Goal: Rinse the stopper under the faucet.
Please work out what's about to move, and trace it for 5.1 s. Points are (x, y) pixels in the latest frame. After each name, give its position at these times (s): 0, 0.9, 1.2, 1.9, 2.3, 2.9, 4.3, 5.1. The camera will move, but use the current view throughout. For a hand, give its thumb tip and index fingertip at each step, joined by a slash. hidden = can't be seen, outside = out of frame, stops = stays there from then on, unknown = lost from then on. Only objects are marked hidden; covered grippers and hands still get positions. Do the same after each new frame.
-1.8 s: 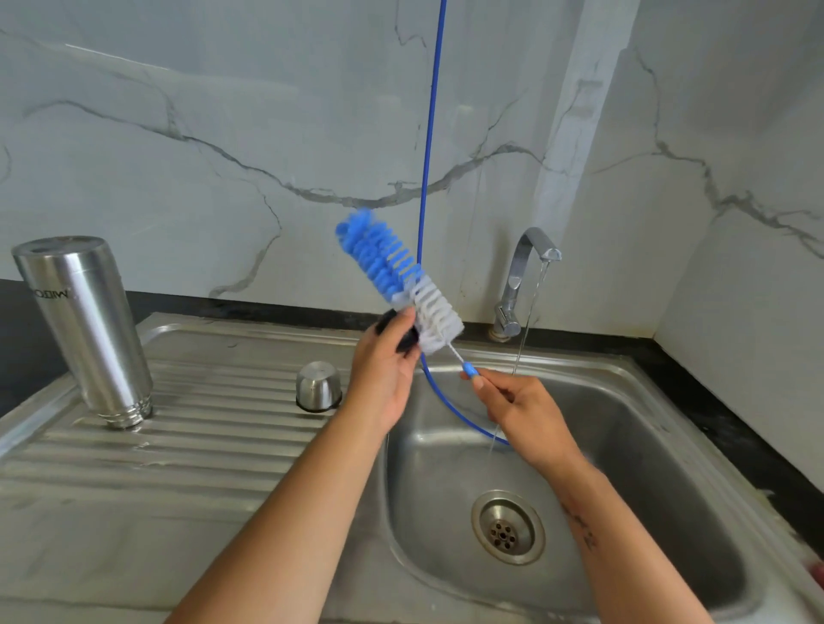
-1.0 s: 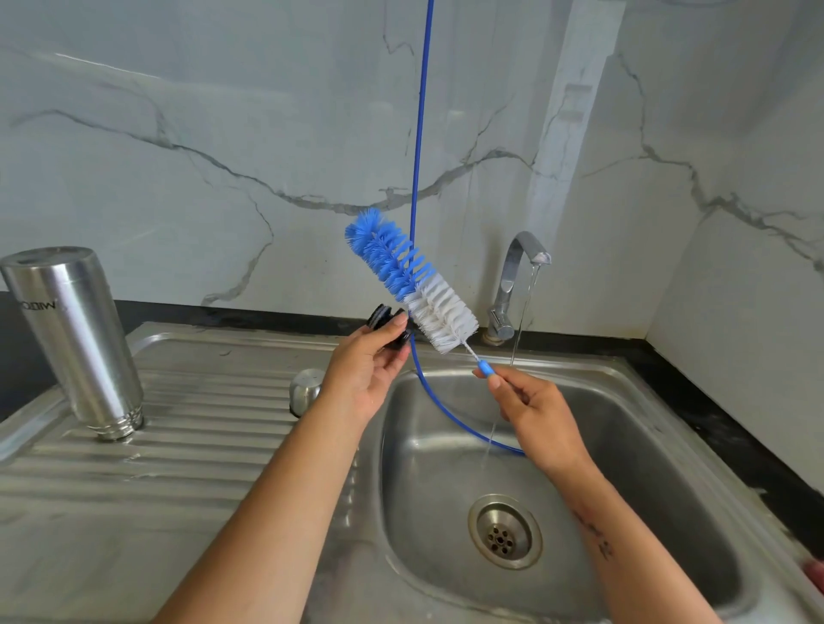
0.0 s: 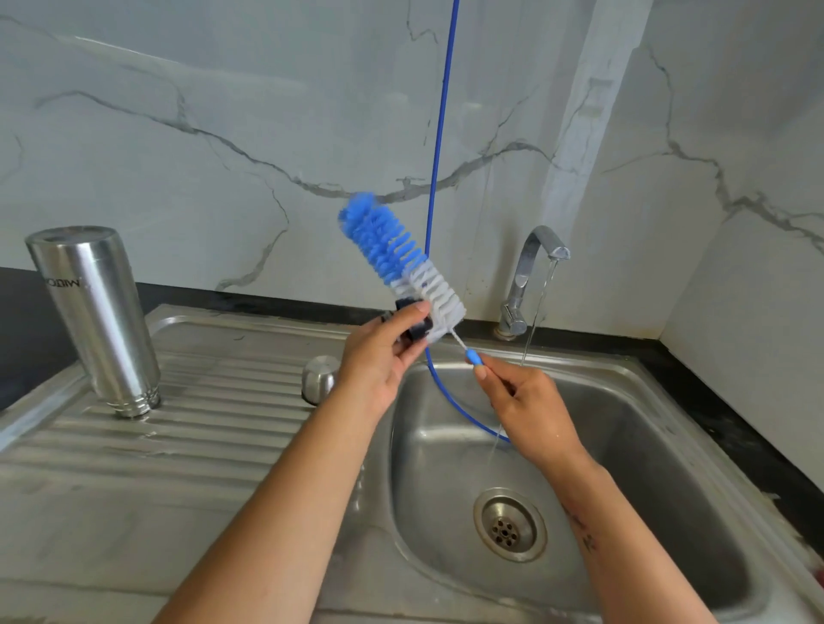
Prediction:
blue and white bottle brush: (411, 275) (409, 279) (415, 274) (683, 241) (685, 235) (678, 237) (649, 229) (638, 225)
black thermos stopper: (411, 320) (403, 316) (407, 310) (532, 356) (524, 349) (534, 352) (494, 312) (496, 380)
left hand: (422, 310)/(416, 307) (415, 302)/(409, 300) (414, 300)/(409, 295) (542, 334)/(540, 348) (526, 321)/(536, 346) (551, 331)/(546, 348) (513, 350)/(498, 324) (522, 399)/(499, 363)
right hand: (482, 367)/(468, 347) (485, 370)/(467, 359) (485, 370)/(468, 356) (628, 348)/(606, 336) (624, 343)/(602, 331) (623, 346)/(600, 335) (606, 346)/(584, 335) (598, 342)/(578, 332)

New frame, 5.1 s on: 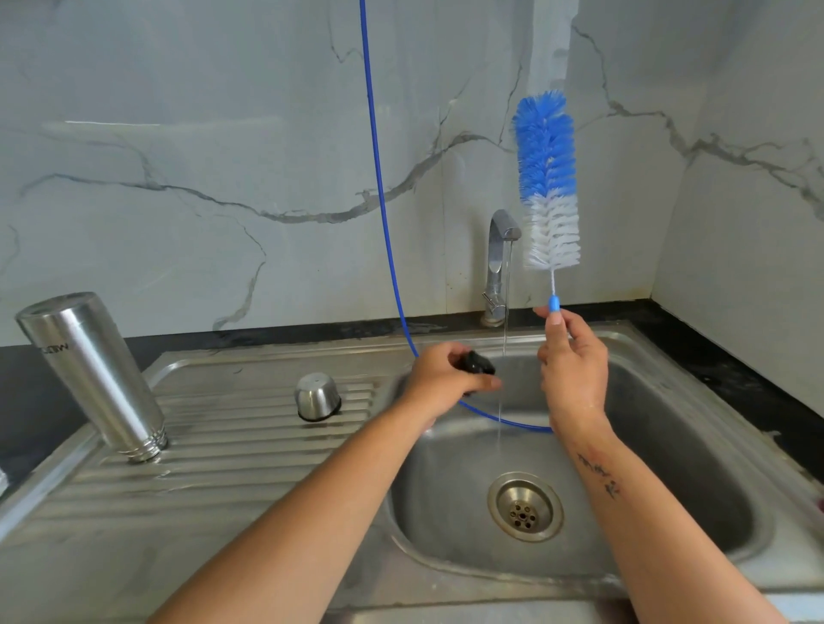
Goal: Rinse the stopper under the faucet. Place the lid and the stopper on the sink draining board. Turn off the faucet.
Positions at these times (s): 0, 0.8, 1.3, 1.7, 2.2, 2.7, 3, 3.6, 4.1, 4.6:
blue and white bottle brush: (550, 196) (494, 201) (471, 209) (461, 213) (290, 305) (227, 355) (237, 357) stops
black thermos stopper: (475, 367) (346, 373) (265, 394) (267, 397) stops
left hand: (501, 381)/(477, 350) (367, 400)/(341, 364) (287, 422)/(267, 394) (297, 425)/(271, 400) (284, 405)/(255, 396) (283, 399)/(256, 401) (283, 401)/(256, 401) (301, 378)/(284, 368) (347, 433)/(330, 437) (354, 457)/(369, 437)
right hand: (558, 312)/(538, 306) (523, 318)/(500, 316) (510, 322)/(487, 320) (504, 326)/(484, 325) (380, 356)/(382, 364) (303, 342)/(308, 341) (310, 352)/(319, 350) (344, 299)/(350, 313) (519, 310)/(522, 313) (481, 301)/(484, 309)

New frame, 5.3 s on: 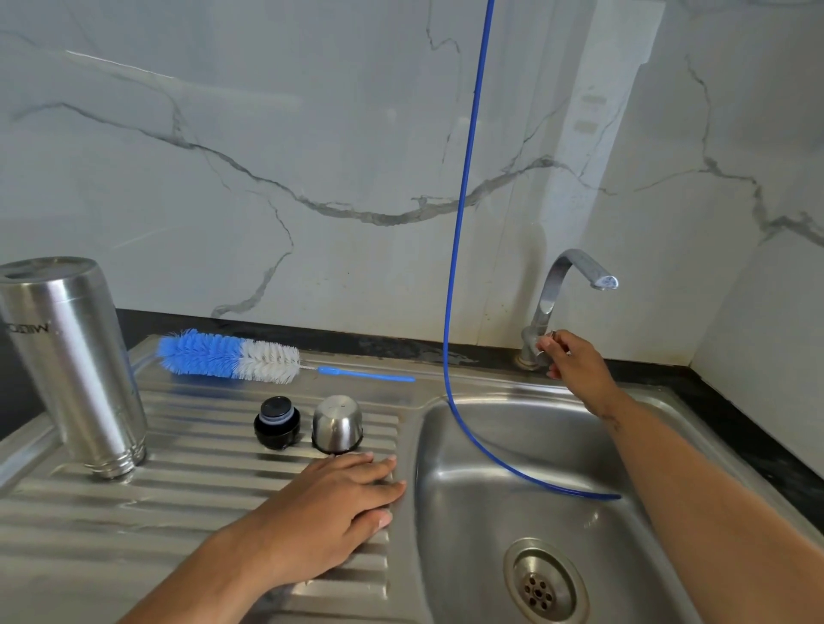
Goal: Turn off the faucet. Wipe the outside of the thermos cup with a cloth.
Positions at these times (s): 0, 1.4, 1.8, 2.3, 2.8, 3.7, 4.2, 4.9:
steel thermos body: (75, 367) (63, 382) (146, 333) (339, 402) outside outside outside (405, 592)
left hand: (391, 515)/(412, 476) (90, 341)/(21, 317) (139, 376)/(62, 277) outside/(206, 437) outside outside outside outside/(395, 602)
right hand: (546, 341)/(541, 350) (220, 466)/(209, 468) (267, 378)/(165, 458) (425, 335)/(399, 361) outside/(494, 571) (816, 571)/(757, 579) outside outside

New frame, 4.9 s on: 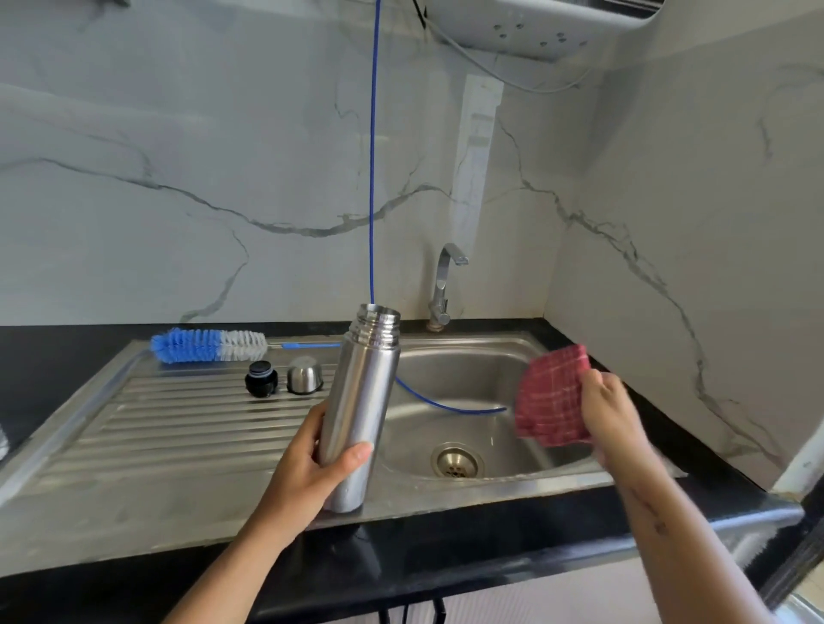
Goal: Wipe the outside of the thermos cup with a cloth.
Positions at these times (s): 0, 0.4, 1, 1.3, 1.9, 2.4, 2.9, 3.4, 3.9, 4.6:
steel thermos body: (359, 407) (329, 396) (352, 374) (338, 410) (337, 396) (320, 357) (363, 294) (317, 306) (331, 349) (345, 318)
red checkered cloth: (554, 398) (393, 390) (377, 351) (345, 311) (326, 303) (336, 356) (306, 305) (311, 307) (338, 257) (281, 308)
left hand: (367, 453)/(355, 406) (357, 452)/(331, 411) (358, 451)/(343, 409) (357, 463)/(341, 413) (351, 467)/(347, 430) (343, 426)/(325, 392) (339, 374)/(341, 353) (319, 350)/(310, 345) (338, 366)/(332, 355) (297, 347)/(339, 346)
right hand: (579, 372)/(565, 391) (406, 380)/(406, 376) (373, 373)/(400, 342) (340, 352)/(356, 303) (351, 359)/(345, 308) (345, 359)/(329, 350) (299, 364)/(294, 338) (330, 327)/(354, 297) (337, 278)/(349, 256) (363, 304)/(335, 316)

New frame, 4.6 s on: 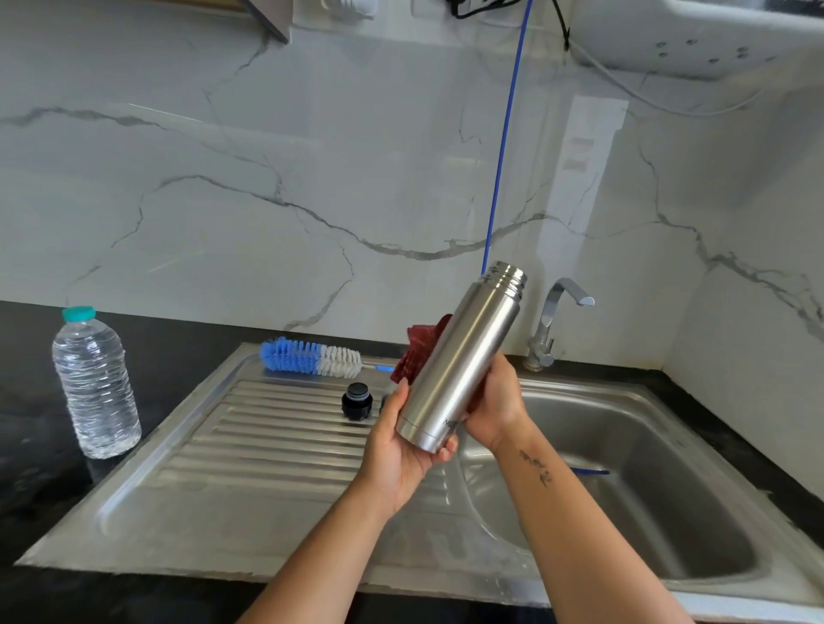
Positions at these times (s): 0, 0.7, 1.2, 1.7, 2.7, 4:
steel thermos body: (462, 356) (470, 339) (458, 323) (430, 300) (417, 319) (465, 363)
red checkered cloth: (422, 350) (509, 363) (421, 360) (403, 333) (444, 367) (556, 333)
left hand: (412, 383)/(452, 387) (437, 399)/(421, 374) (413, 385)/(409, 386) (389, 381)/(395, 381) (394, 378)/(408, 383) (372, 376)/(404, 374)
right hand: (483, 343)/(449, 352) (461, 345)/(483, 335) (406, 392)/(400, 355) (395, 367)/(397, 323) (435, 370)/(423, 355) (523, 309)/(523, 320)

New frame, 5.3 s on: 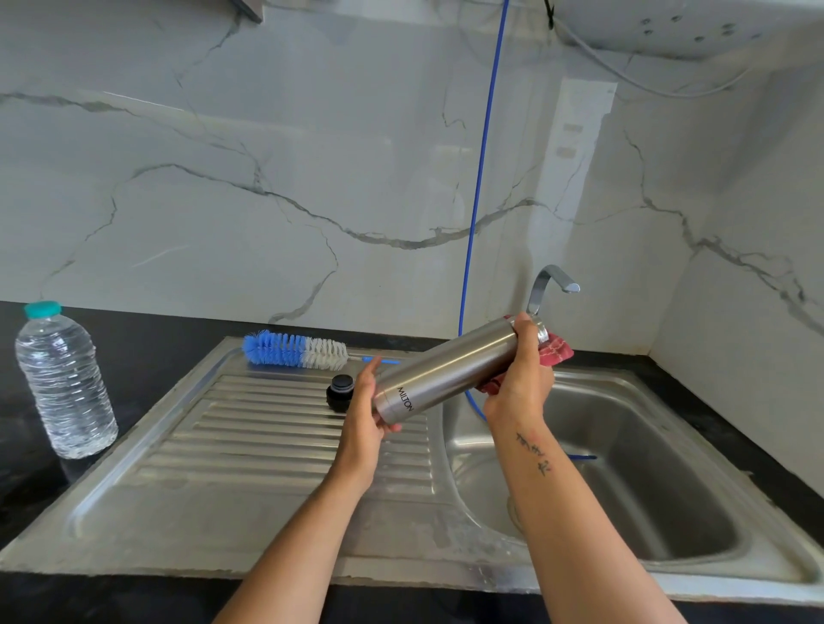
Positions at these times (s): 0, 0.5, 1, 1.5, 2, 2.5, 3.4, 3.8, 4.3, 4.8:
steel thermos body: (456, 368) (442, 366) (454, 370) (445, 377) (463, 358) (414, 315) (421, 319) (355, 376) (334, 378) (334, 360)
red checkered cloth: (546, 352) (543, 354) (553, 346) (548, 352) (553, 343) (415, 357) (456, 345) (403, 377) (396, 372) (433, 385)
left hand: (371, 370)/(395, 364) (371, 374)/(371, 351) (374, 370)/(397, 363) (364, 370)/(390, 382) (398, 383)/(404, 379) (384, 389)/(376, 370) (401, 421)/(370, 382) (327, 289)/(324, 317) (287, 307)/(286, 323) (273, 326)/(276, 338)
right hand: (514, 318)/(515, 336) (511, 321)/(513, 337) (520, 322)/(520, 334) (515, 330)/(516, 344) (541, 321)/(509, 336) (387, 381)/(403, 337) (392, 342)/(411, 335) (367, 441)/(387, 357) (384, 387)/(384, 350) (447, 340)/(419, 343)

